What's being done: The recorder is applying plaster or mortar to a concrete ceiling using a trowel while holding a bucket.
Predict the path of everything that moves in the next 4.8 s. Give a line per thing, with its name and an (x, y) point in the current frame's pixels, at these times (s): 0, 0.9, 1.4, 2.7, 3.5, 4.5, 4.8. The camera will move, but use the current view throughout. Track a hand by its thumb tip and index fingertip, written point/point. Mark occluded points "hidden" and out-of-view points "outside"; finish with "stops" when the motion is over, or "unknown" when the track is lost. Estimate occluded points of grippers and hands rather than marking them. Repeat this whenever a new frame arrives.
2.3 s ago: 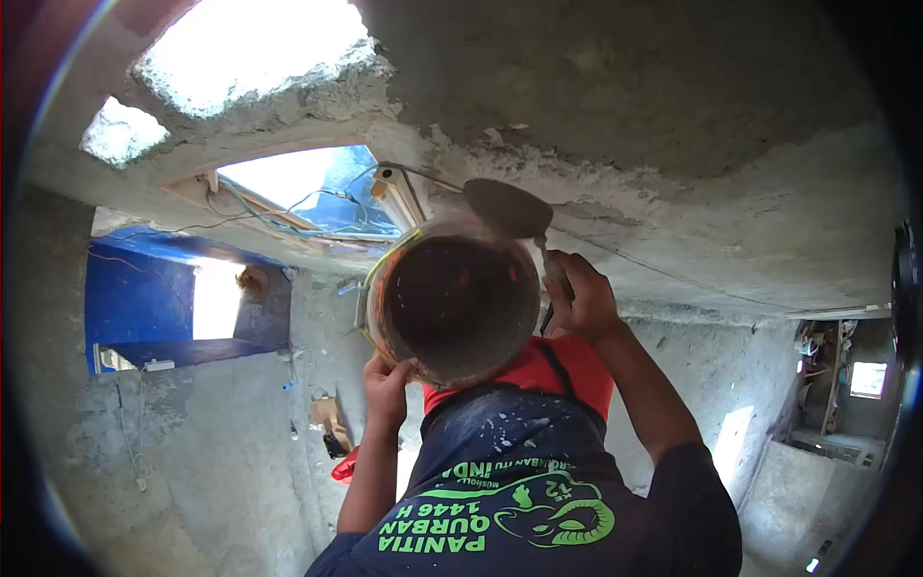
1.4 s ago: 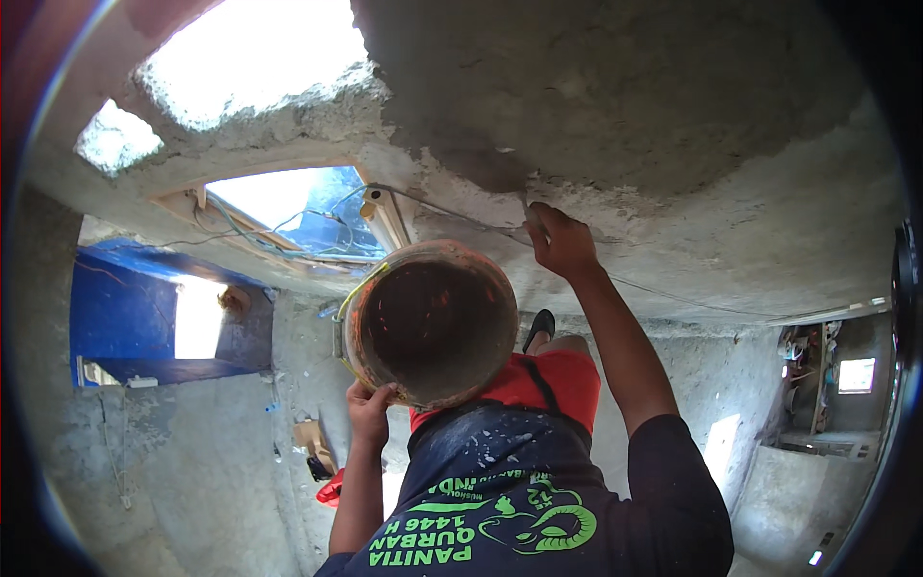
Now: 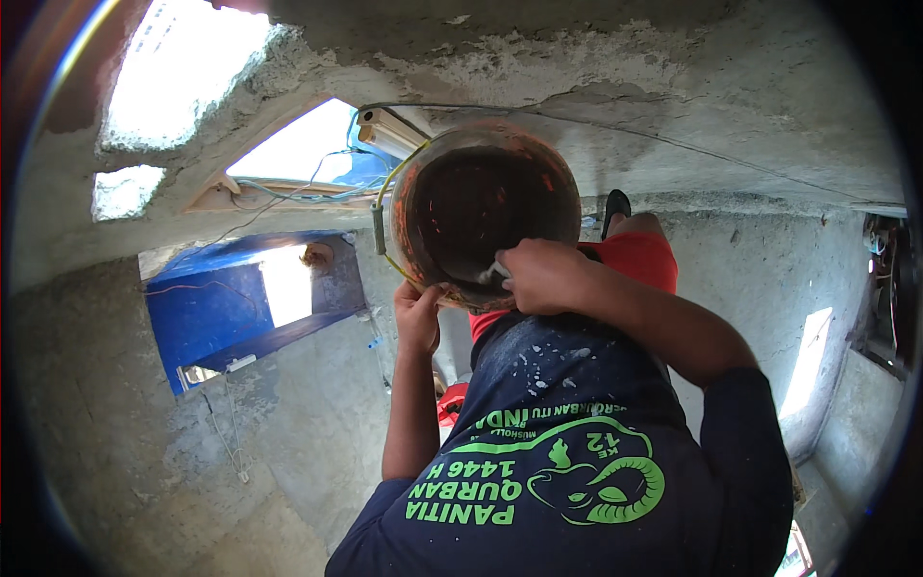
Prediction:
orange mortar bucket: (485, 216) (505, 208) (505, 207) (468, 230) (474, 224) (464, 220) (495, 212)
metal trowel: (483, 270) (524, 254) (536, 257) (546, 90) (547, 56) (616, 149) (535, 227)
left hand: (443, 288)/(443, 273) (458, 268)/(462, 252) (450, 253)/(457, 250) (425, 304)/(434, 294) (427, 295)/(435, 281) (441, 294)/(437, 282) (456, 280)/(455, 269)
right hand: (515, 284)/(516, 272) (548, 244)/(564, 244) (584, 247)/(565, 251) (578, 132)/(575, 104) (580, 100)/(577, 72) (637, 208)/(642, 187) (591, 246)/(590, 224)

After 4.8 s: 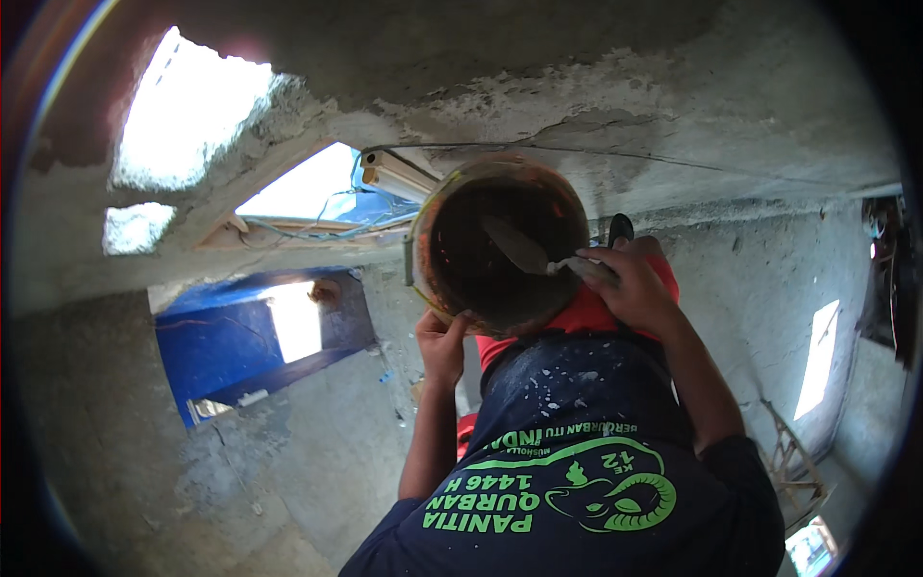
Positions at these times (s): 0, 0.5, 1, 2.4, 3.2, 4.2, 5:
orange mortar bucket: (499, 247) (506, 248) (501, 248) (507, 243) (502, 250) (458, 278) (454, 274)
metal trowel: (537, 260) (519, 283) (518, 255) hidden (502, 266) (540, 128) (493, 91)
left hand: (465, 314)/(463, 303) (468, 314)/(470, 304) (467, 319)/(468, 309) (474, 300)/(475, 289) (474, 321)/(473, 310) (438, 353)/(434, 339) (435, 348)/(432, 335)
right hand: (591, 274)/(589, 253) (543, 288)/(540, 286) (540, 271)/(532, 267) (523, 252)/(529, 247) (535, 250)/(529, 274) (578, 184)/(578, 166) (532, 133)/(532, 111)

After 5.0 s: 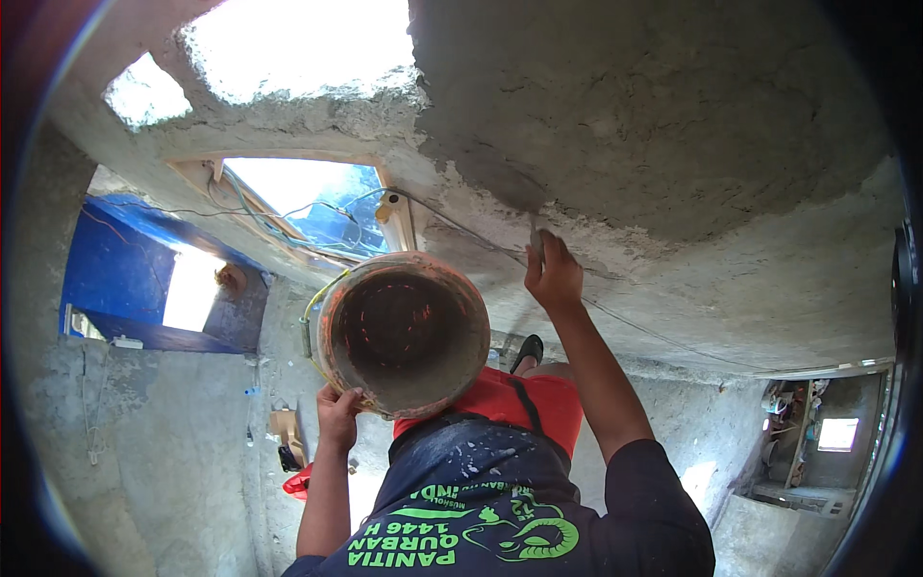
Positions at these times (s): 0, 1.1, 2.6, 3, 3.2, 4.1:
orange mortar bucket: (402, 335) (406, 337) (409, 332) (412, 335) (436, 316) (432, 319)
metal trowel: (522, 202) (508, 197) (503, 183) (546, 285) (532, 347) (519, 337)
left hand: (356, 394)/(357, 380) (361, 392)/(363, 378) (354, 381)/(356, 370) (357, 380)/(363, 368) (381, 350)/(386, 343) (378, 354)/(380, 348)
right hand: (531, 251)/(541, 234) (515, 237)/(527, 217) (522, 237)/(530, 218) (552, 324)/(561, 316) (533, 379)/(547, 371) (522, 373)/(533, 366)

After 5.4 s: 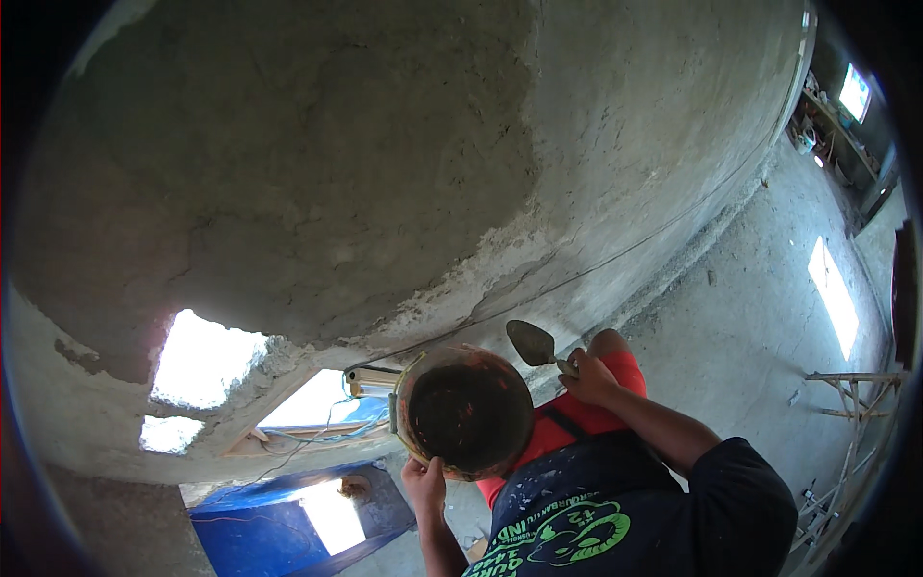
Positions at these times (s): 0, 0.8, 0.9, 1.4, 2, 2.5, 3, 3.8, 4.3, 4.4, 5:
metal trowel: (542, 352) (551, 355) (544, 348) (538, 350) (546, 344) (547, 324) (521, 370) (494, 416) (478, 440) (481, 438) (487, 412)
left hand: (438, 461)/(438, 453) (448, 462)/(447, 451) (447, 463)/(447, 452) (444, 458)/(445, 448) (452, 448)/(451, 444) (449, 446)/(447, 441) (443, 452)/(445, 443) (453, 468)/(455, 462) stops
right hand: (563, 379)/(574, 362) (570, 379)/(580, 360) (568, 377)/(578, 357) (564, 378)/(572, 358) (570, 374)/(580, 353) (570, 358)/(580, 339) (569, 368)/(563, 349) (489, 413)/(491, 412) (484, 426)/(504, 422) (485, 426)/(503, 423) (492, 402)/(509, 401)

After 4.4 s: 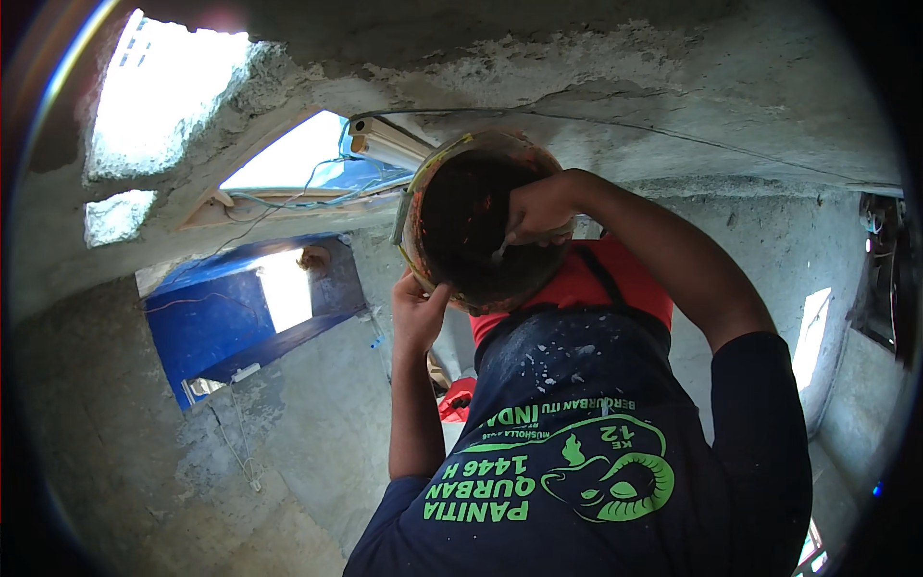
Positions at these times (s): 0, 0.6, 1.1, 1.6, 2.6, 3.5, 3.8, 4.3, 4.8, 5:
orange mortar bucket: (486, 221) (492, 220) (492, 222) (489, 222) (456, 226) (463, 234) (456, 224) (465, 230) (467, 225) (472, 228)
metal trowel: (499, 254) (517, 225) (502, 241) (494, 243) (550, 111) (526, 89) (465, 59) (520, 44) (456, 50) (474, 92)
left hand: (449, 286)/(453, 277) (456, 286)/(462, 279) (456, 285)/(456, 268) (454, 292)/(452, 279) (432, 302)/(432, 290) (444, 302)/(441, 289) (440, 298)/(439, 286) (446, 300)/(444, 286) stops
right hand: (511, 241)/(529, 246) (529, 215)/(546, 222) (511, 238)/(518, 237) (525, 234)/(521, 254) (584, 159)/(581, 135) (555, 125)/(550, 101) (514, 103)/(503, 78) (559, 91)/(549, 68) (514, 95)/(503, 70) (519, 115)/(510, 94)

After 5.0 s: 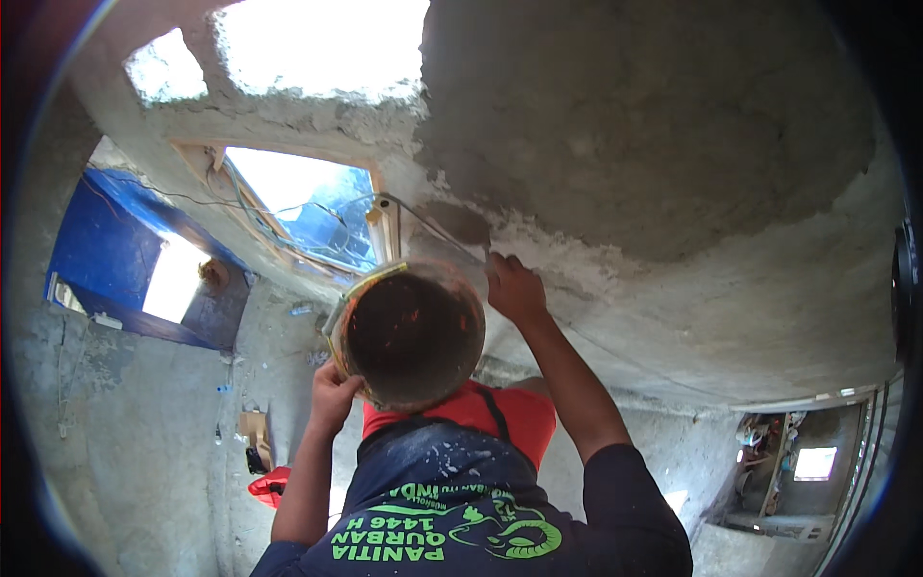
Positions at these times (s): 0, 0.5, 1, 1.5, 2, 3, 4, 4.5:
orange mortar bucket: (408, 335) (409, 333) (443, 326) (470, 350) (459, 350) (469, 350) (486, 357) (486, 353)
metal trowel: (473, 235) (497, 272) (538, 366) (513, 264) (497, 274) (544, 383) (535, 426) (536, 435)
left hand: (360, 380)/(363, 366) (363, 375)/(366, 362) (392, 356)/(396, 344) (403, 336)/(412, 349) (368, 335)/(391, 348) (448, 381)/(428, 394) (478, 387)/(470, 371) (465, 362)/(444, 369)
right hand: (493, 271)/(496, 252) (511, 308)/(516, 294) (531, 401)/(531, 407) (512, 322)/(528, 304) (505, 319)/(519, 307) (583, 402)/(577, 381) (565, 439)/(571, 434) (572, 442)/(556, 440)

